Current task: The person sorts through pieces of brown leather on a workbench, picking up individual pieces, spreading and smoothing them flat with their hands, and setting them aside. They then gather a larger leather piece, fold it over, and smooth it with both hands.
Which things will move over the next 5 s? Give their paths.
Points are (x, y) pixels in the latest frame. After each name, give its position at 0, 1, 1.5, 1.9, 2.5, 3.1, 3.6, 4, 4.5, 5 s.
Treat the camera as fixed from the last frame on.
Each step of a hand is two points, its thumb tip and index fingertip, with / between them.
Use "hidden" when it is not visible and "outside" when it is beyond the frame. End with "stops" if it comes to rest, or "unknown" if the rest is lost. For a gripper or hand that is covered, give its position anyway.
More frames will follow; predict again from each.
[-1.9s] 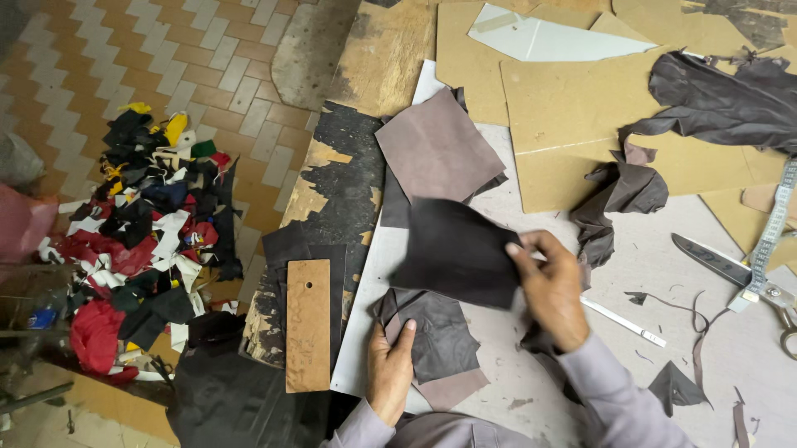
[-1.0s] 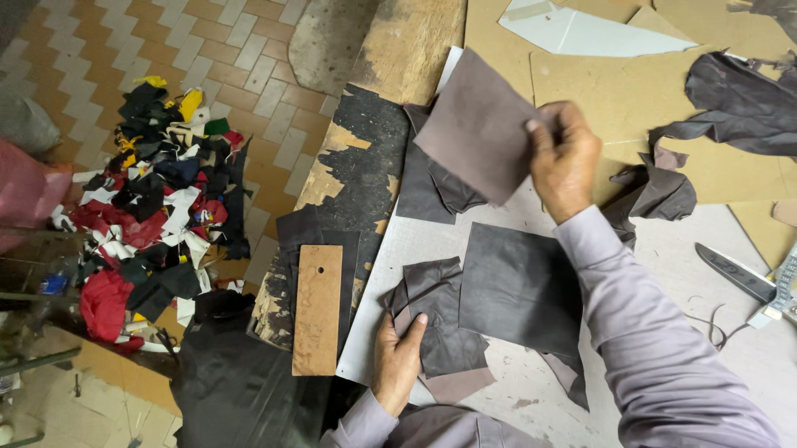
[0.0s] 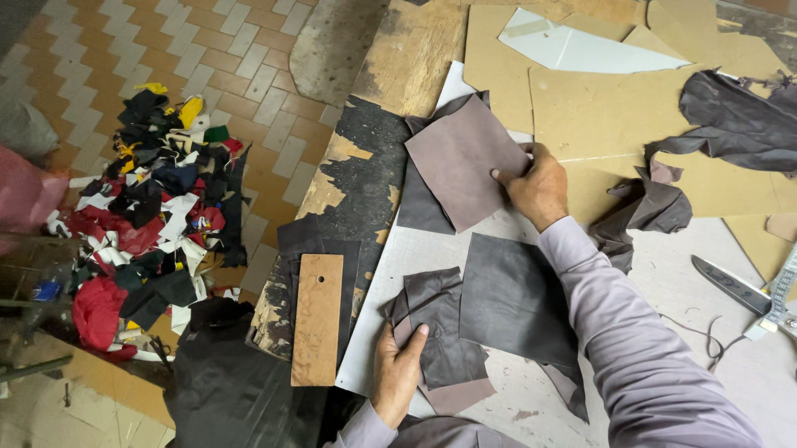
dark square leather piece: (516, 299) (516, 299) (516, 299) (516, 299) (516, 299) (516, 299) (529, 290) (531, 292) (530, 298) (513, 287)
mauve square leather piece: (467, 162) (520, 120) stops
stack of small leather pieces: (438, 333) (432, 196) (430, 249) (424, 244) (402, 255) (424, 249) (425, 220) (409, 161) (401, 167) (401, 167)
rectangular leather piece with mauve back: (421, 202) (428, 177) (431, 167) (431, 161) (436, 231) (454, 147) (426, 208) (427, 126) (419, 134) (419, 134)
long dark leather strip: (641, 214) (641, 214) (641, 214) (641, 214) (641, 214) (641, 214) (641, 214) (641, 214) (641, 214) (641, 262)
left hand: (424, 326)/(418, 310) (424, 195)/(419, 159) (422, 245)/(421, 204) (408, 227)/(412, 199) (400, 228)/(405, 205) (404, 200)/(413, 222) (425, 195)/(421, 170) (440, 101)/(427, 61) (504, 258)/(499, 215) (486, 242)/(483, 238)
right hand: (493, 165)/(518, 149) (539, 228)/(547, 210) (437, 147)/(440, 135) (429, 144)/(436, 127) (423, 297)/(423, 254) (479, 173)/(469, 163) (457, 323)/(468, 275) (466, 349)/(485, 307) (566, 341)/(577, 327) (562, 386)/(582, 373)

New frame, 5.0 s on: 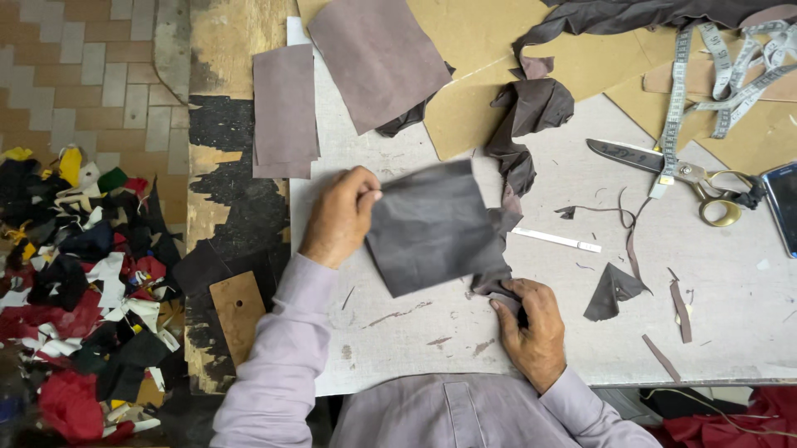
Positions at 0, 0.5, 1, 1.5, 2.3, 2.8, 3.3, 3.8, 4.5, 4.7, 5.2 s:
dark square leather piece: (431, 228) (375, 207) (386, 202) stops
long dark leather strip: (517, 162) (517, 167) (535, 213) (567, 211) (664, 243) (667, 284) (675, 301) (692, 289) (632, 291) (630, 294) (637, 288)
thin metal cutting blade: (557, 240) (557, 240) (557, 240) (557, 240) (557, 240) (557, 240) (557, 240) (557, 223) (506, 271) (492, 267) (527, 336)
left hand: (381, 195)/(377, 193) (438, 261)/(430, 232) (517, 242)/(500, 214) (567, 283)/(540, 250) (539, 260)/(534, 255) (544, 284)/(526, 269) (546, 331)/(544, 310) (528, 290)/(512, 289) (497, 288)/(481, 291) (492, 286)/(477, 292) (456, 308)/(448, 315)
right hand: (497, 302)/(509, 284) (501, 304)/(505, 292) (495, 386)/(484, 372) (553, 174)/(584, 120) (794, 203)/outside (794, 268)/outside (785, 269)/(783, 265) (585, 242)/(576, 224) (525, 307)/(521, 274) (512, 304)/(504, 269) (573, 360)/(545, 328)

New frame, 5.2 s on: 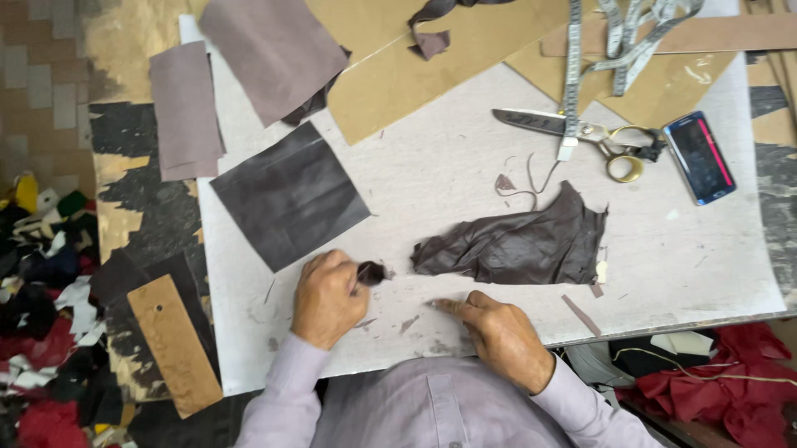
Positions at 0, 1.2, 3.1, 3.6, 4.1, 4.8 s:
long dark leather strip: (523, 244) outside outside hidden hidden hidden
thin metal cutting blade: (436, 304) (769, 126) (794, 94) hidden hidden hidden
large wrinkled dark leather offcut: (436, 12) (436, 12) outside hidden hidden hidden
left hand: (356, 283)/(345, 290) outside outside (515, 336)/(503, 332) outside outside
right hand: (472, 320)/(441, 292) (669, 190)/(673, 170) (674, 188)/(679, 160) unknown

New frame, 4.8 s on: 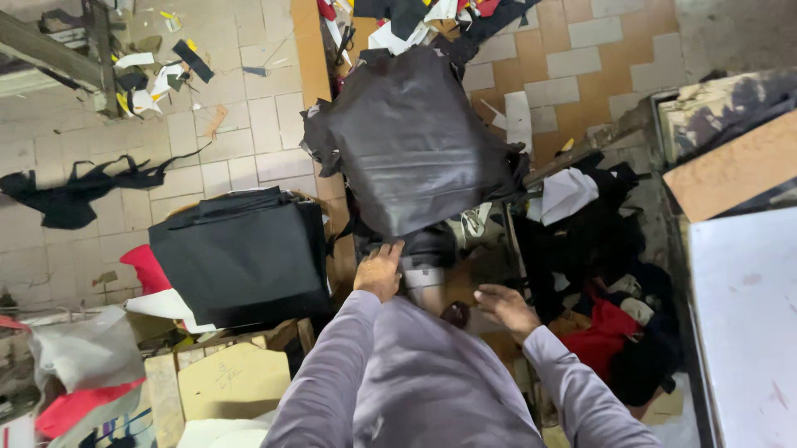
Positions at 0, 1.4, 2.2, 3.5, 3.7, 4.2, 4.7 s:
stack of large dark leather hides: (411, 143) (420, 134) (424, 134) (434, 142) (432, 142) (428, 139) (422, 136)
left hand: (401, 275)/(402, 236) (438, 221)/(428, 185) (426, 211)/(422, 187) (401, 177)/(417, 155) (406, 183)/(421, 166) (407, 189)/(415, 175) (434, 219)/(422, 183)
right hand: (471, 287)/(472, 280) (480, 188)/(477, 181) (503, 179)/(490, 174) (469, 162)/(473, 159) (464, 203)/(461, 200) (460, 190)/(466, 180) (471, 172)/(471, 170)

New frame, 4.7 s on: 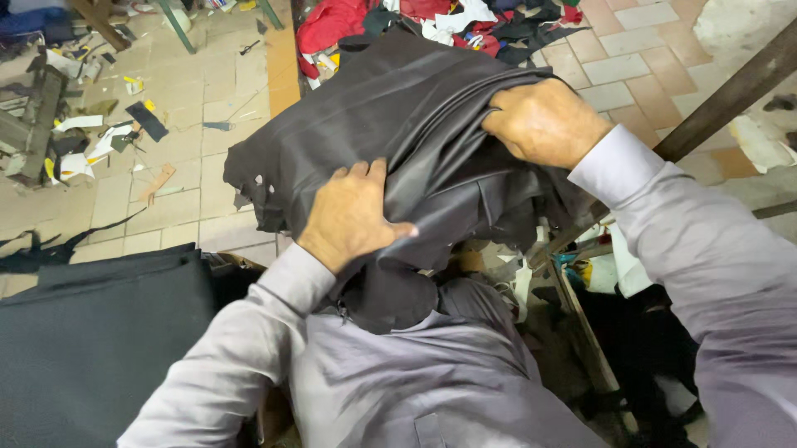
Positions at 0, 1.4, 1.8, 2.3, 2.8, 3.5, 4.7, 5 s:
stack of large dark leather hides: (405, 149) (390, 149) (405, 157) (407, 166) (381, 144) (395, 165) (388, 164) (395, 166)
left hand: (422, 230)/(389, 151) (419, 304)/(386, 227) (437, 246)/(396, 183) (378, 148)/(371, 148) outside (360, 146)/(354, 97) (386, 169)/(369, 161) (409, 216)/(385, 176)
right hand: (491, 132)/(489, 127) (527, 193)/(495, 161) (518, 104)/(523, 98) (518, 87)/(523, 78) (462, 194)/(453, 150) (456, 79)/(465, 74) (497, 184)/(480, 170) (487, 113)/(483, 98)

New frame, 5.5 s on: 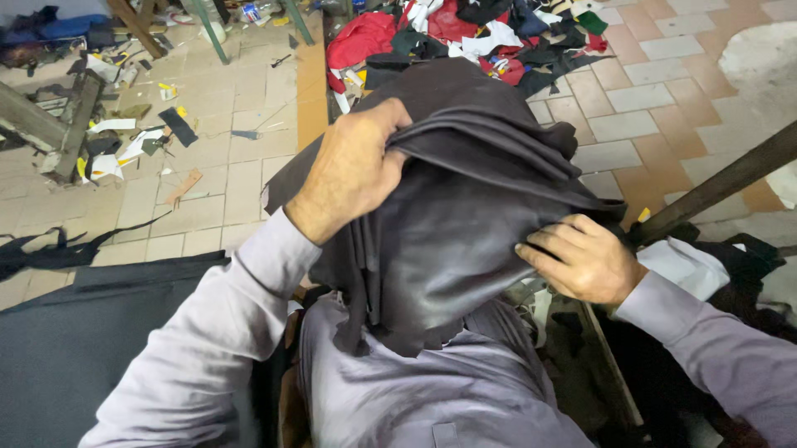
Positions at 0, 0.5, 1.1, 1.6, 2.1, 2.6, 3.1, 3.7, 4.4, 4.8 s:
stack of large dark leather hides: (448, 193) (440, 190) (435, 190) (422, 89) (462, 17) (432, 195) (438, 195) (448, 176) (436, 195) (435, 194)
left hand: (407, 151)/(412, 126) (433, 202)/(427, 183) (363, 190)/(373, 155) (303, 142)/(303, 71) (292, 45)/outside (364, 284)/(389, 254) (419, 317)/(404, 265) (386, 211)/(381, 185) (349, 248)/(371, 211) (359, 255)/(379, 217)
right hand: (537, 268)/(521, 240) (508, 165)/(493, 122) (528, 196)/(503, 154) unknown

